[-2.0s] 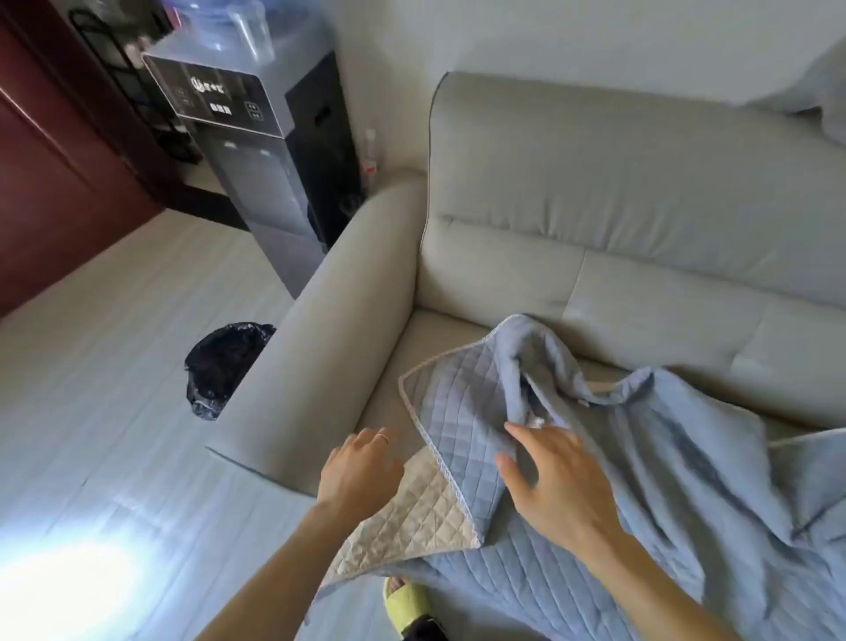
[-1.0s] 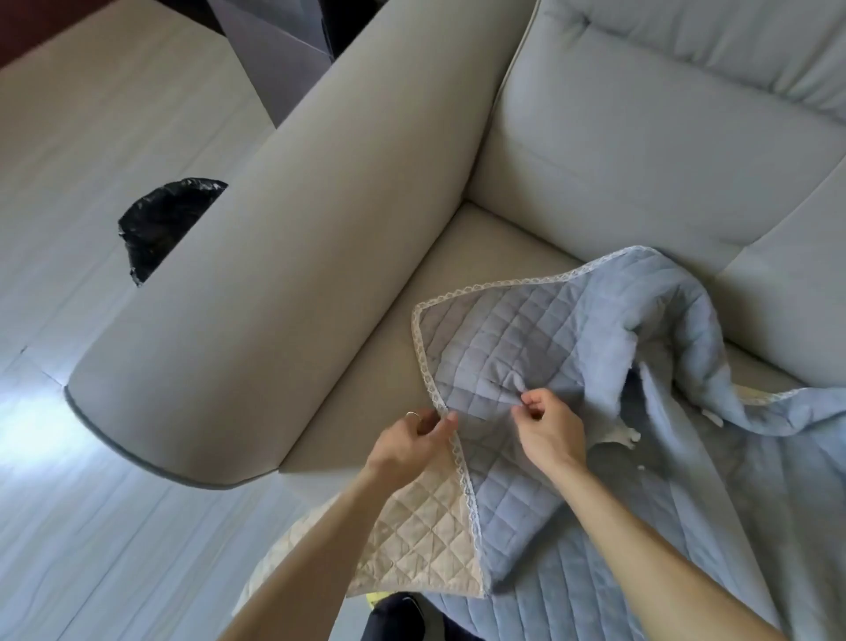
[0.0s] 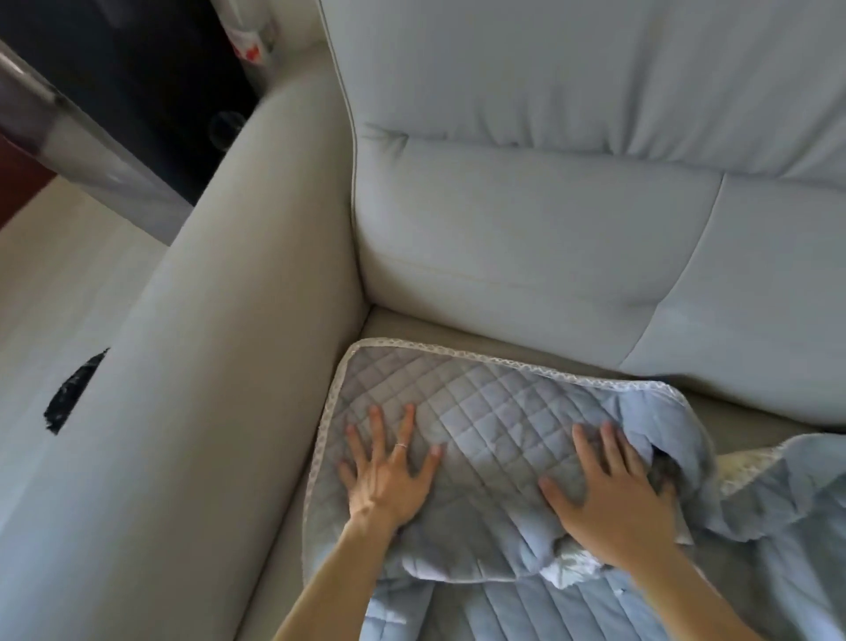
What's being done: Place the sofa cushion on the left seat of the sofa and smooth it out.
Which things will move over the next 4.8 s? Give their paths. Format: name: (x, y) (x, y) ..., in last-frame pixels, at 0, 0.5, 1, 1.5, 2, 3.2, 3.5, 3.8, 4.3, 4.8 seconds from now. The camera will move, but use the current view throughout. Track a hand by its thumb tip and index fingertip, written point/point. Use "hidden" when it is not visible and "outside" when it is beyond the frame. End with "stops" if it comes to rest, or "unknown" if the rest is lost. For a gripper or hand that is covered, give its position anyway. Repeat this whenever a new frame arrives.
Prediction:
grey quilted sofa seat cover with lace trim: (529, 509) (499, 489) (499, 472) (507, 475) (504, 493) (645, 547) (692, 563) (711, 572) (687, 554) (789, 631)
left hand: (442, 444)/(409, 402) (422, 387)/(403, 350) (422, 355)/(409, 316) (421, 343)/(397, 312) (426, 341)/(398, 314) (619, 445)/(634, 397) (615, 450)/(632, 406) (617, 435)/(626, 387) (639, 418)/(612, 372) (736, 471)/(694, 414)
right hand: (546, 472)/(584, 420) (449, 403)/(476, 367) (464, 385)/(487, 353) (469, 396)/(496, 356) (473, 409)/(501, 368) (725, 440)/(712, 448) (787, 442)/(787, 453) (750, 437)/(766, 462) (761, 433)/(771, 457) outside

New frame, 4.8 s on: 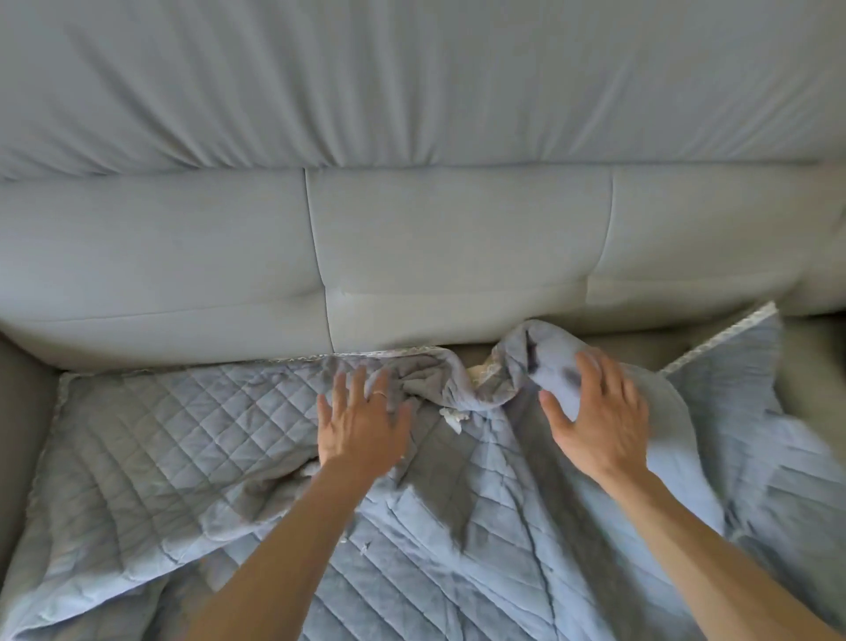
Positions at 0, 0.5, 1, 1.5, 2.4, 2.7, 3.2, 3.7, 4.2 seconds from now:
grey quilted sofa seat cover with lace trim: (476, 502) (532, 550) (581, 539) (562, 491) (556, 481) (559, 478) (565, 480) (546, 473) (538, 476)
left hand: (409, 399)/(382, 364) (481, 524)/(482, 481) (481, 413)/(479, 423) (538, 370)/(522, 371) (548, 362)/(524, 355) (539, 375)/(511, 353) (537, 366)/(512, 344) (526, 368)/(501, 342) (490, 384)/(466, 355)
right hand: (549, 388)/(583, 358) (592, 505)/(590, 457) (660, 358)/(670, 350) (717, 368)/(738, 365) (644, 364)/(646, 349) (636, 361)/(644, 360) (648, 348)/(661, 346) (602, 363)/(610, 337) (558, 372)/(544, 359)

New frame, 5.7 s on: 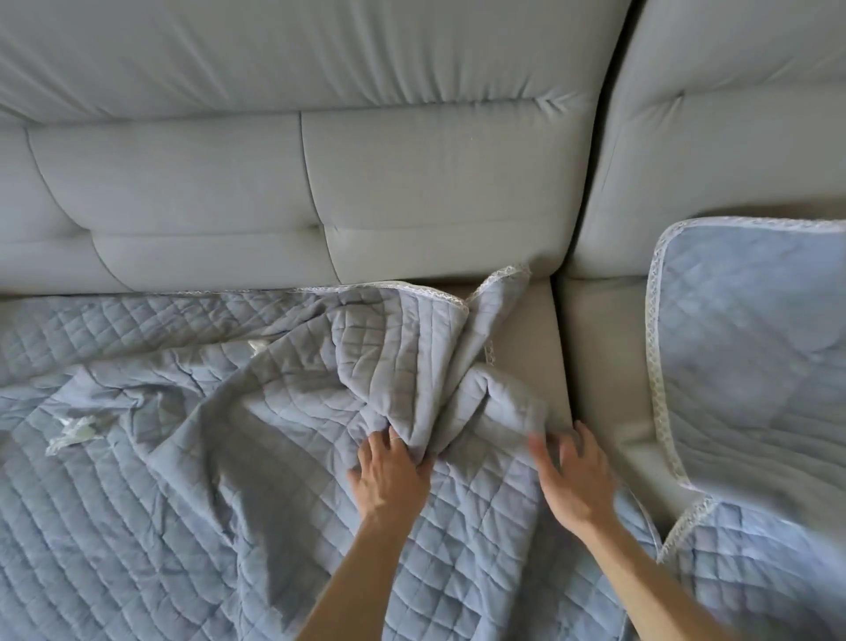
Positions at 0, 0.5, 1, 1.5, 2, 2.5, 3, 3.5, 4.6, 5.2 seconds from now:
grey quilted sofa seat cover with lace trim: (291, 463) (299, 498) (343, 490) (453, 440) (528, 429) (585, 429) (656, 440) (654, 411) (540, 467) (574, 485)
grey quilted sofa cover with lace trim and skirt: (760, 423) (760, 423) (760, 423) (760, 423) (760, 423) outside outside outside outside outside
left hand: (437, 450)/(396, 423) (429, 472)/(404, 453) (481, 452)/(425, 399) (597, 395)/(566, 354) (788, 423)/(728, 356) (674, 378)/(665, 328) (729, 366)/(743, 308) (819, 392)/(767, 362) (696, 481)/(658, 428) (688, 465)/(645, 425)
right hand: (531, 434)/(549, 429) (605, 497)/(616, 485) (611, 479)/(645, 464) (784, 428)/(814, 416) (841, 503)/outside (788, 474)/(795, 419) outside/(828, 428) outside (800, 514)/outside outside

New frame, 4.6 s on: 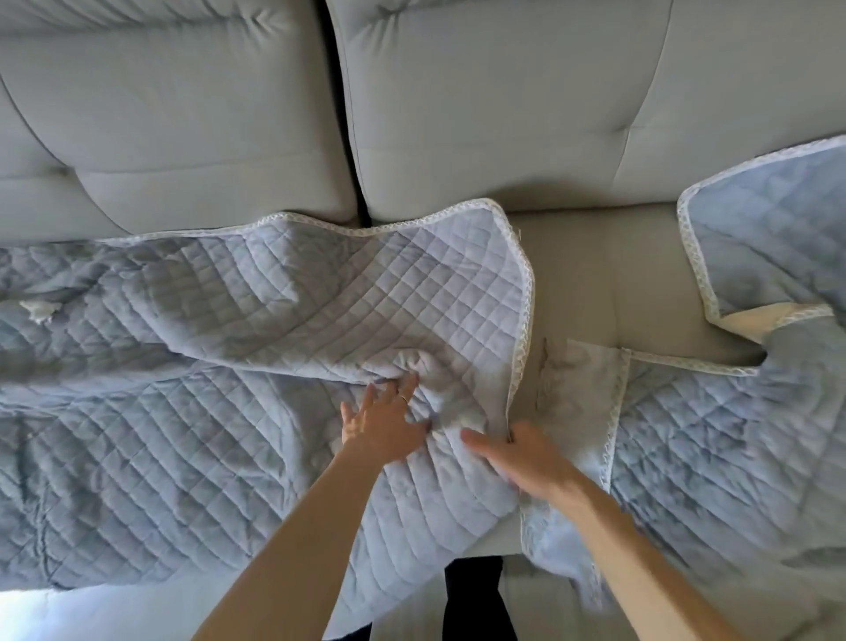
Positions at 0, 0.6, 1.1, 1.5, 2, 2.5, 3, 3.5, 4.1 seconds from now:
grey quilted sofa seat cover with lace trim: (225, 403) (248, 418) (265, 416) (222, 410) (173, 330) (247, 314) (253, 309) (284, 309) (302, 318)
left hand: (429, 412)/(413, 365) (426, 398)/(406, 363) (420, 411)/(410, 369) (387, 364)/(385, 344) (312, 269)/(303, 228) (347, 252)/(339, 229) (386, 267)/(375, 233) (409, 255)/(397, 225) (473, 256)/(464, 224)
right hand: (464, 434)/(502, 468) (482, 481)/(527, 502) (557, 501)/(564, 510) (501, 382)/(543, 365) (461, 271)/(500, 256) (530, 210)/(535, 192) (459, 240)/(477, 213) (476, 244)/(511, 212) (507, 240)/(539, 213)

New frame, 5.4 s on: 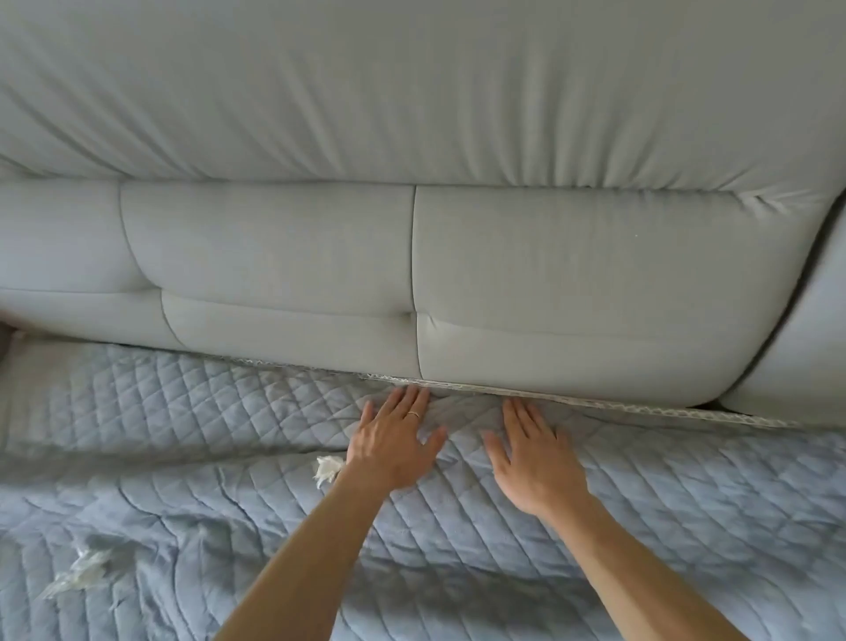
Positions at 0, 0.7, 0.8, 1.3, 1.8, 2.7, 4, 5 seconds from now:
grey quilted sofa seat cover with lace trim: (410, 509) (366, 504) (378, 504) (444, 511) (524, 524) outside outside outside
left hand: (441, 422)/(421, 378) (503, 436)/(487, 386) (507, 433)/(486, 383) (591, 449)/(560, 394) (709, 480)/(678, 416) outside outside outside
right hand: (490, 427)/(509, 393) (531, 439)/(558, 397) (531, 433)/(557, 395) (624, 447)/(635, 407) (754, 486)/(769, 438) outside outside outside

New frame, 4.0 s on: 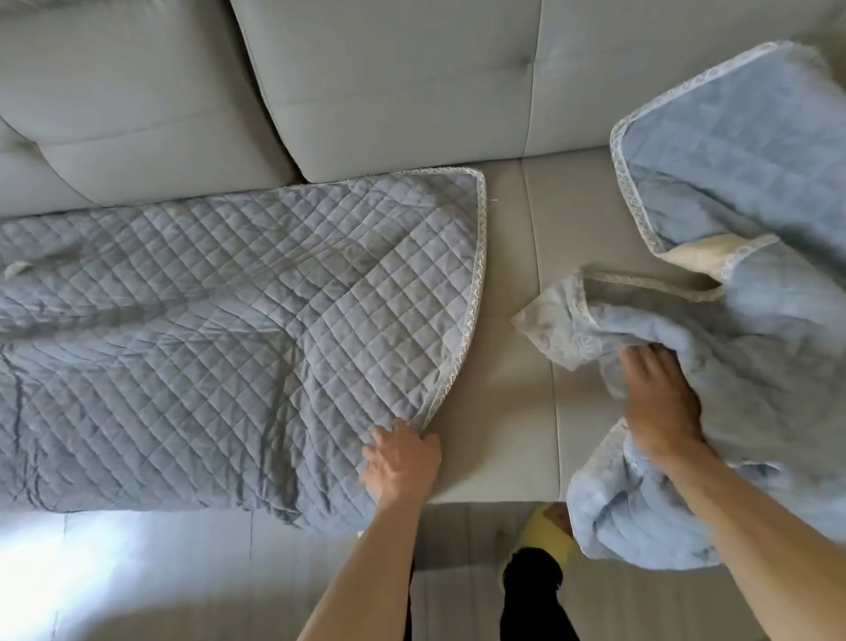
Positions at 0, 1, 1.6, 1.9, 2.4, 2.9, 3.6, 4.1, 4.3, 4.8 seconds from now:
grey quilted sofa seat cover with lace trim: (211, 350) (154, 399) (192, 362) (230, 309) (249, 273) (264, 270) (267, 267) (272, 272) (283, 267) (285, 263)
grey quilted sofa cover with lace trim and skirt: (767, 350) (696, 330) stops
left hand: (427, 437)/(408, 436) (417, 449)/(412, 416) (382, 348)/(369, 312) (370, 250)/(362, 220) (367, 223)/(357, 195) (391, 201)/(378, 176) (397, 196)/(379, 172) (398, 192)/(396, 168) (426, 195)/(413, 163) (426, 208)/(404, 181)
right hand: (646, 389)/(638, 360) (504, 497)/(507, 500) (440, 339)/(466, 300) (442, 244)/(463, 220) (461, 189)/(474, 199) (483, 174)/(494, 180) (427, 194)/(435, 169) (432, 193)/(453, 164) (443, 194)/(467, 162) (447, 205)/(462, 178)

